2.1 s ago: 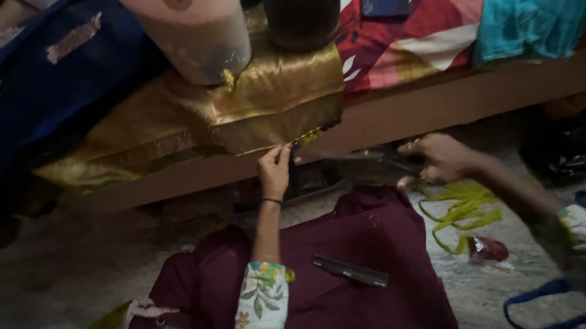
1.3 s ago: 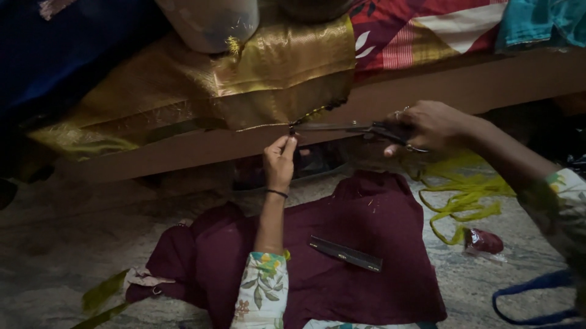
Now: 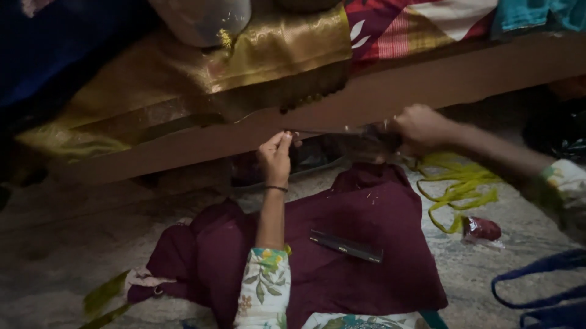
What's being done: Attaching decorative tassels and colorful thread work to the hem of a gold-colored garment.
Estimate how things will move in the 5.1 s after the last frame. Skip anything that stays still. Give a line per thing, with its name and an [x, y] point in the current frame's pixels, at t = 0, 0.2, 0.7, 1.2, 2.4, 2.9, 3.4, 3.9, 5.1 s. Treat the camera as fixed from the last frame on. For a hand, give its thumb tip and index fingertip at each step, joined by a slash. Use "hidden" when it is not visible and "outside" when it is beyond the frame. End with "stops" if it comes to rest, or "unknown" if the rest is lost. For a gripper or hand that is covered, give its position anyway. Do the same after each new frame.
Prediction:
large black-handled scissors: [359, 133] [370, 161] [380, 234] stops
blue thread bundle with needle: [294, 155] [295, 150] [290, 135] [302, 156] [385, 193] stops
gold garment with tasseled hem: [220, 80] [220, 80] [220, 80] [220, 80] [220, 80] [235, 79] stops
left hand: [287, 133]/[295, 134] [280, 134]/[290, 133] [280, 137]/[292, 136] [278, 151]/[286, 149] [288, 138]/[282, 136] [305, 115]/[308, 121] [306, 120]/[307, 120] [303, 119]/[304, 117] [284, 115]/[296, 110]
right hand: [397, 147]/[386, 132] [389, 200]/[400, 195] [366, 262]/[356, 254] [320, 192]/[324, 196] [364, 158]/[370, 145] [351, 97]/[344, 94] [340, 104]/[337, 104] [335, 101]/[329, 103] [369, 92]/[352, 97]

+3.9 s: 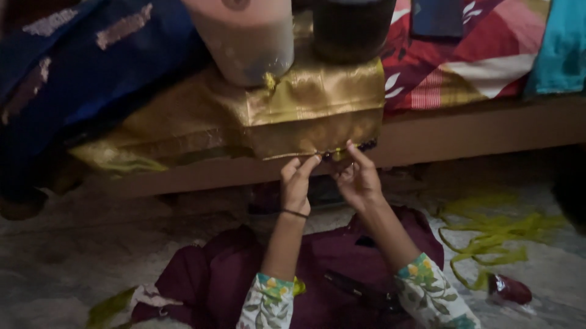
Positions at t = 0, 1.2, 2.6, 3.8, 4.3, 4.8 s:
left hand: [316, 158]/[318, 156] [298, 154]/[311, 150] [297, 149]/[292, 148] [300, 151]/[305, 157] stops
right hand: [350, 145]/[344, 146] [385, 139]/[368, 141] [376, 214]/[385, 196] [314, 165]/[310, 161] [314, 163]/[310, 157] [312, 164]/[309, 161]

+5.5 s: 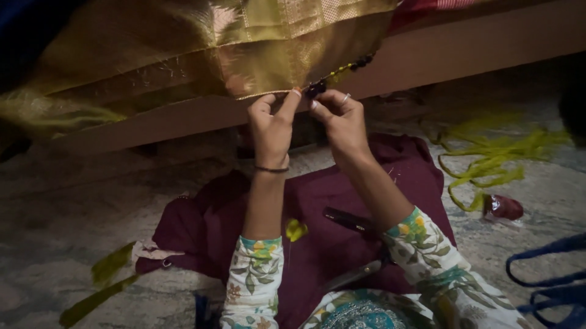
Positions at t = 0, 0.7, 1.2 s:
right hand: [311, 105]/[310, 103] [310, 104]/[308, 103] [313, 106]/[321, 97]

